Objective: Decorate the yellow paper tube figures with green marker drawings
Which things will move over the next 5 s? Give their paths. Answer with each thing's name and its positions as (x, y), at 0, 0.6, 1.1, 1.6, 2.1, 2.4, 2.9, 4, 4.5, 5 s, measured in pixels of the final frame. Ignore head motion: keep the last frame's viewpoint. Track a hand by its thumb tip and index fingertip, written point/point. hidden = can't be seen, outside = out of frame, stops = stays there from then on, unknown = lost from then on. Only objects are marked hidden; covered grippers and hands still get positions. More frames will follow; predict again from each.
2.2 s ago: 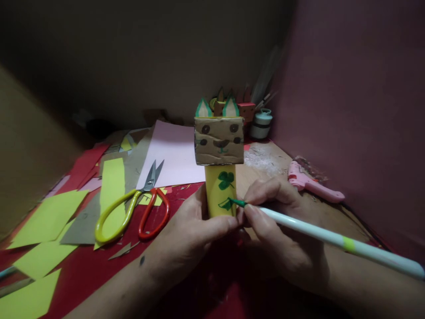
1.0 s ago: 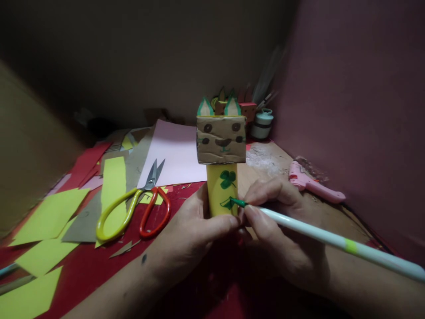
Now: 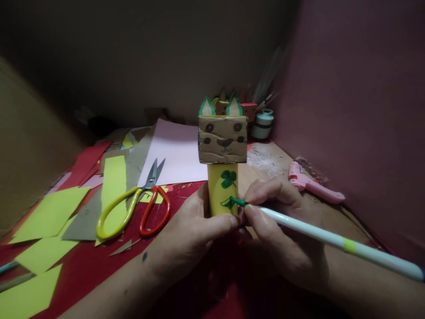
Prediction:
green marker with white barrel: (326, 237) (326, 239) (326, 242) (328, 241) (322, 245) (326, 245) (323, 245) (322, 245) (319, 245) (319, 246)
left hand: (246, 226)/(244, 194) (244, 226)/(244, 195) (245, 224)/(243, 193) (245, 227)/(244, 192) (245, 221)/(243, 195) (247, 222)/(244, 192) (247, 215)/(244, 192) stops
right hand: (243, 209)/(253, 210) (243, 210)/(251, 211) (242, 211)/(250, 212) (244, 210)/(252, 212) (243, 213)/(249, 215) (244, 213)/(252, 216) (243, 212)/(250, 216) stops

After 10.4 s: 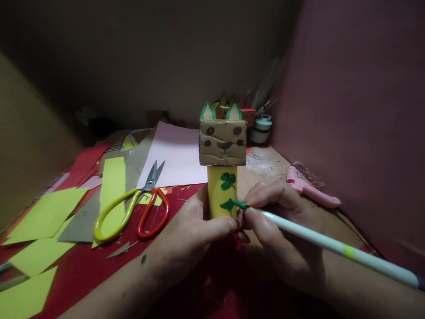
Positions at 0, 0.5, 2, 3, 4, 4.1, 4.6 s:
green marker with white barrel: (325, 243) (324, 234) (312, 230) (310, 248) (319, 241) stops
left hand: (245, 227)/(245, 196) (249, 226)/(244, 199) (245, 219)/(234, 197) (241, 221)/(234, 197) (241, 228)/(238, 198) stops
right hand: (247, 209)/(252, 213) (245, 210)/(253, 216) (241, 208)/(246, 212) (238, 220)/(243, 224) (245, 214)/(251, 221) (244, 213)/(249, 219) (244, 216)/(249, 223)

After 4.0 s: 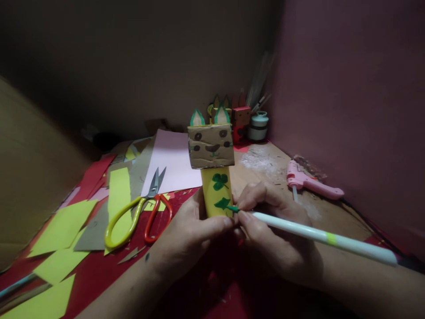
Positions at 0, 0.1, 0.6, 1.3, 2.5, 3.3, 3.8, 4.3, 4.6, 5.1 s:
green marker with white barrel: (312, 233) (310, 232) (310, 233) (310, 220) (302, 238) (306, 236) (309, 232) stops
left hand: (239, 226)/(235, 198) (239, 228)/(235, 198) (242, 223)/(234, 200) (244, 217)/(234, 202) (242, 218)/(237, 195) (242, 218)/(236, 196) (245, 217)/(237, 197) (243, 216)/(237, 196) (244, 216)/(236, 197) (239, 223)/(236, 196)
right hand: (241, 213)/(246, 219) (241, 211)/(245, 217) (240, 214)/(245, 221) (242, 206)/(248, 211) (234, 217)/(241, 219) (237, 211)/(242, 216) stops

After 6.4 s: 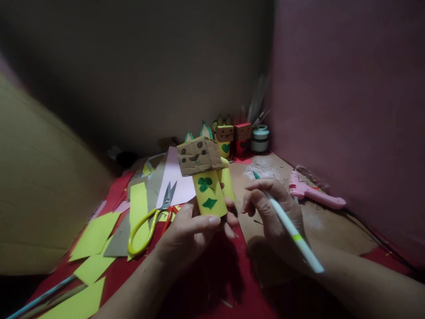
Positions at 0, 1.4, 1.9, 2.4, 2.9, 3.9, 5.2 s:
yellow paper tube animal figure with cardboard face: (206, 175) (202, 165) (214, 173) (224, 162) (223, 161) (223, 166) (229, 179)
green marker with white barrel: (289, 226) (265, 197) (257, 196) (259, 191) (274, 177) (277, 172) (265, 167)
left hand: (225, 219)/(231, 204) (222, 194)/(216, 178) (233, 196)/(222, 179) (238, 208)/(234, 181) (191, 176)/(191, 164) (214, 189)/(200, 171) (215, 186)/(226, 184)
right hand: (251, 190)/(247, 193) (244, 181)/(242, 174) (230, 190)/(238, 171) (228, 187)/(237, 168) (247, 178)/(237, 168) (245, 171)/(254, 143) (237, 178)/(240, 152)

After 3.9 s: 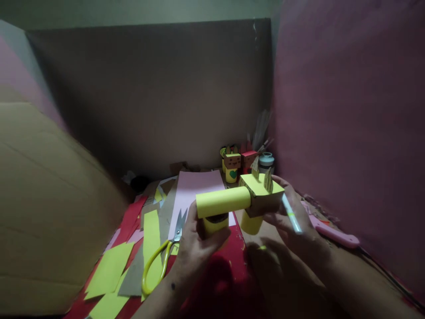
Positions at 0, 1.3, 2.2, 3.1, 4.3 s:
yellow paper tube animal figure with cardboard face: (238, 202) (243, 216) (245, 219) (248, 212) (244, 210)
green marker with white barrel: (290, 212) (277, 204) (269, 205) (266, 198) (295, 213)
left hand: (231, 227)/(215, 205) (233, 226)/(240, 220) (261, 225)/(261, 218) (260, 213)/(258, 222) (255, 206)/(256, 210)
right hand: (259, 210)/(265, 178) (251, 215)/(252, 186) (246, 219)/(254, 181) (248, 208)/(252, 181) (259, 206)/(263, 206)

